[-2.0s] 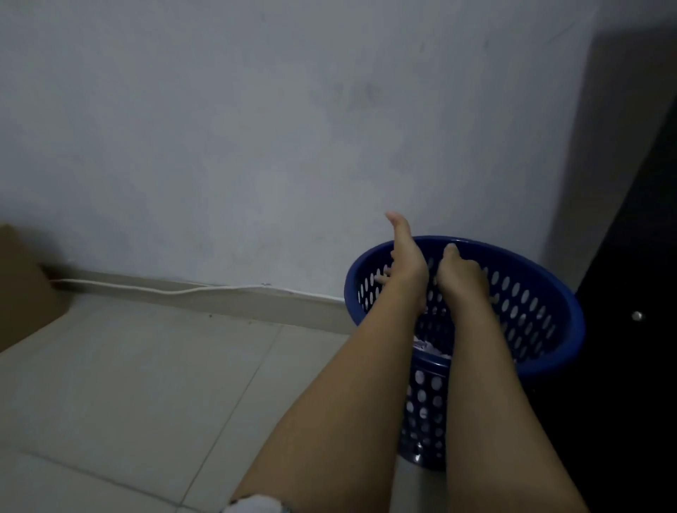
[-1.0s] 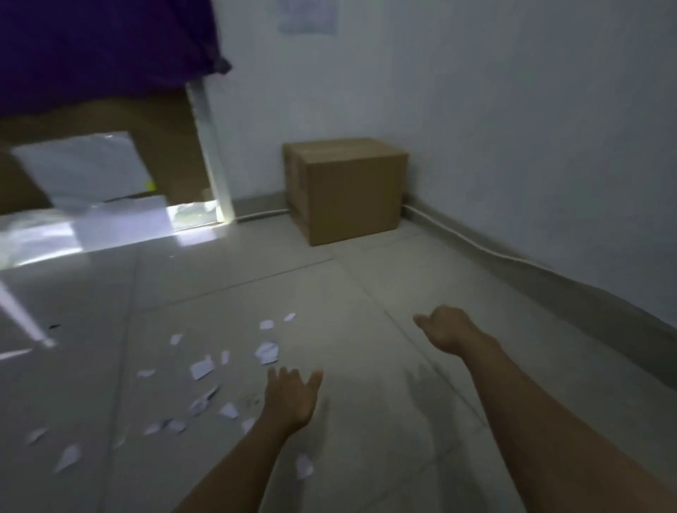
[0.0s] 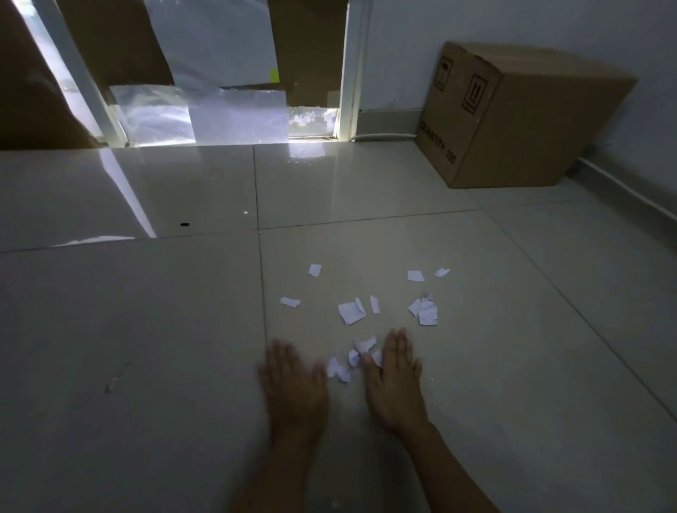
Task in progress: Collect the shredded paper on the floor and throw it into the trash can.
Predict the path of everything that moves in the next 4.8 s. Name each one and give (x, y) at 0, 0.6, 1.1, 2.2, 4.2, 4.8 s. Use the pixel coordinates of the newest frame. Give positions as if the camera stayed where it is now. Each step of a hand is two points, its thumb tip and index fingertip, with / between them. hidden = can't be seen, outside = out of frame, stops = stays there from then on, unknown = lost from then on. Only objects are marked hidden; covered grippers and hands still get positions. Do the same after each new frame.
pile of white paper scraps: (358, 349) (400, 348) (386, 366) (398, 367) hidden hidden
left hand: (316, 359)/(293, 370) (318, 300)/(284, 292) (337, 279)/(317, 261) (365, 325)/(367, 329) unknown
right hand: (368, 351)/(395, 328) (430, 272)/(450, 264) (386, 319)/(378, 299) (462, 391)/(468, 352) unknown

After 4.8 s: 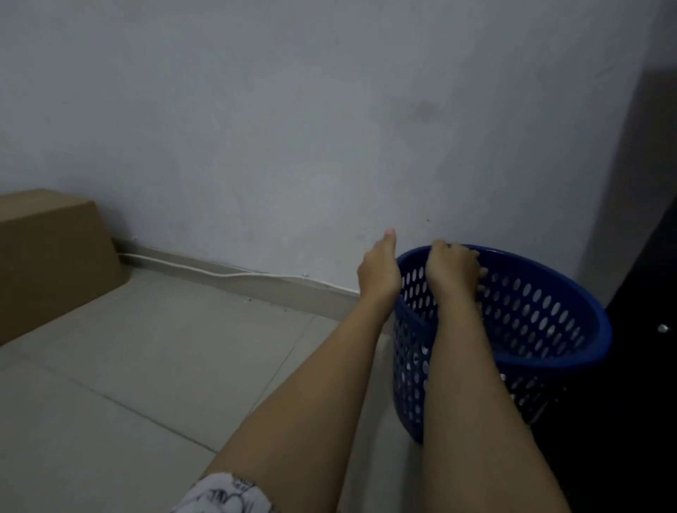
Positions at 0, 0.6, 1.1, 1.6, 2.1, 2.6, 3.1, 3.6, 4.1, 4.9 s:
left hand: (390, 229)/(388, 241) outside outside outside outside outside outside outside outside outside
right hand: (446, 245)/(452, 253) (85, 415)/(107, 428) outside outside outside outside outside outside outside outside

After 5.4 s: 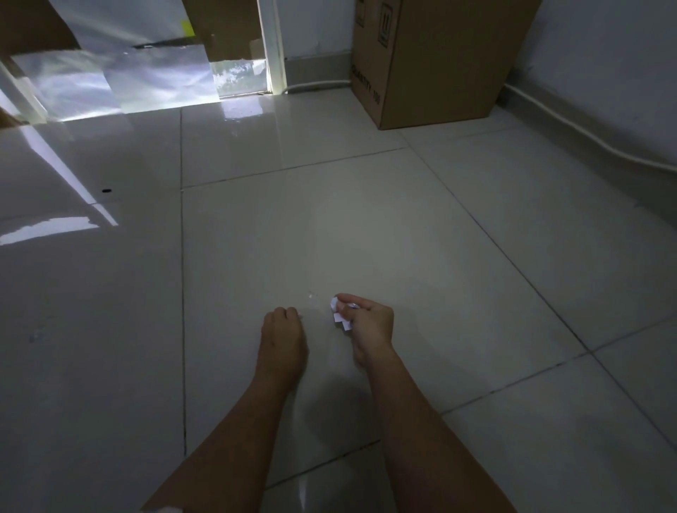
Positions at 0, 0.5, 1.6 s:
small bunch of white paper scraps: (342, 313) (479, 242) hidden
single white paper scrap: (357, 281) (431, 228) hidden
left hand: (287, 352)/(293, 337) (439, 230)/(439, 237) unknown
right hand: (333, 308)/(334, 299) (474, 233)/(467, 225) unknown

